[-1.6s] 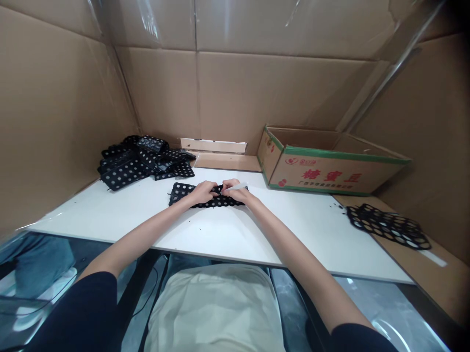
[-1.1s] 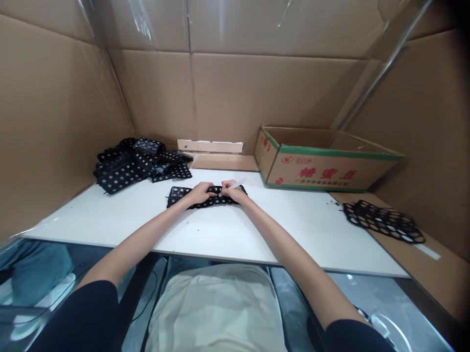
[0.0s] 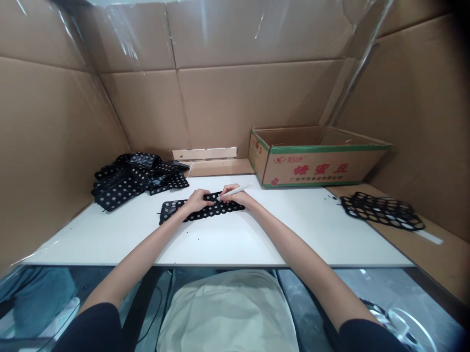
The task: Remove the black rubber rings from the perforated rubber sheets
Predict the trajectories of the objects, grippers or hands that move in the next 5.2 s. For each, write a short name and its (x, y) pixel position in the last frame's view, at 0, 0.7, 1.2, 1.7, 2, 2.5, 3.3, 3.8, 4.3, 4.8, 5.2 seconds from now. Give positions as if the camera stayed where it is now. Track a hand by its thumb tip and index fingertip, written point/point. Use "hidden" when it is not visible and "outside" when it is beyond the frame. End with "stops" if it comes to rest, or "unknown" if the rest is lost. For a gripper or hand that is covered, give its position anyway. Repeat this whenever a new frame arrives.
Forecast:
right hand: (221, 199)/(222, 198) (220, 199)/(222, 199) (222, 201)/(222, 201) (222, 199)/(225, 199) (222, 200)/(226, 199) (220, 200)/(222, 199) (221, 200)/(222, 198) (221, 200)/(223, 200) (219, 200)/(222, 200) (214, 198)/(224, 199) (213, 191)/(225, 197)

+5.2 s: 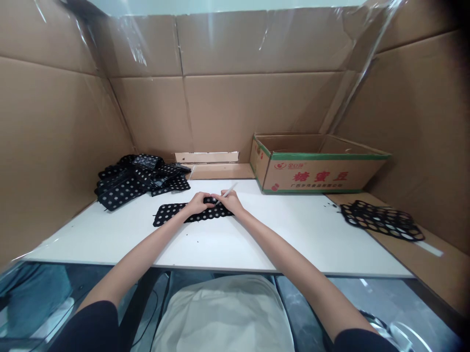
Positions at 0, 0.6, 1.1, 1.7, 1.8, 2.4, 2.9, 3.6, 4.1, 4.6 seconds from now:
black perforated rubber sheet: (195, 211) (194, 211) (190, 212) (190, 212) (190, 212) (190, 212) (190, 212) (186, 213) stops
white pen-shaped tool: (227, 193) (228, 192) (237, 194) (231, 198) (230, 198) (228, 195) (229, 194) (237, 192) (232, 195) (236, 193)
right hand: (213, 194)/(226, 201) (217, 190)/(223, 201) (220, 197)/(222, 198) (218, 203)/(221, 204) (217, 202)/(221, 205) (215, 197)/(222, 202) (219, 199)/(224, 201) (222, 193)/(230, 198) (217, 200)/(223, 200) (219, 197)/(225, 199)

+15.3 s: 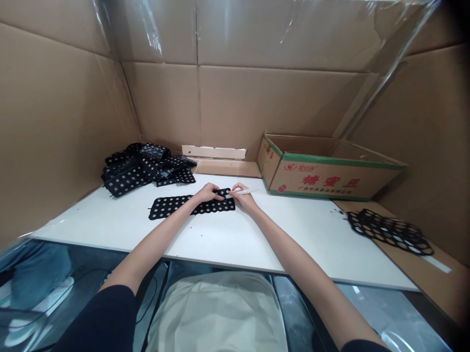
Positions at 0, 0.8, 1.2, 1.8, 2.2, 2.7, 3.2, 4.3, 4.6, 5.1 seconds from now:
black perforated rubber sheet: (192, 204) (192, 205) (192, 204) (191, 204) (187, 206) (187, 206) (187, 205) (190, 204) (234, 202) (251, 200)
white pen-shaped tool: (244, 192) (249, 190) (244, 193) (254, 188) (244, 190) (243, 191) (243, 192) (240, 191) (267, 175) (299, 165)
left hand: (224, 199)/(219, 197) (224, 198)/(219, 197) (224, 198)/(219, 197) (223, 197)/(220, 196) (225, 198)/(221, 197) (225, 198)/(220, 197) (225, 198)/(222, 197) (228, 196)/(226, 194) (222, 189)/(215, 181) (220, 198)/(217, 186)
right hand: (228, 192)/(234, 192) (232, 191)/(240, 193) (229, 193)/(236, 196) (236, 190)/(243, 193) (232, 190)/(239, 193) (231, 192)/(237, 195) (230, 193)/(236, 195) (230, 193)/(237, 195) (265, 182)/(264, 181) (292, 165)/(294, 172)

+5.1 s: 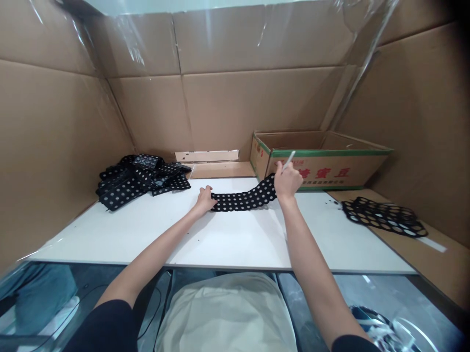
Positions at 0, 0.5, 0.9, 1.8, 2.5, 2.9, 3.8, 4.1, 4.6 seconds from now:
white pen-shaped tool: (288, 161) (325, 164) (247, 186) (237, 198) (231, 196) (231, 195) (230, 193) (231, 193) (238, 192)
right hand: (281, 162)/(285, 169) (311, 156)/(304, 166) (233, 186)/(236, 186) (224, 200)/(228, 201) (219, 196)/(227, 202) (219, 193)/(228, 200) (220, 190)/(226, 201) (222, 188)/(226, 199) (226, 191)/(231, 196)

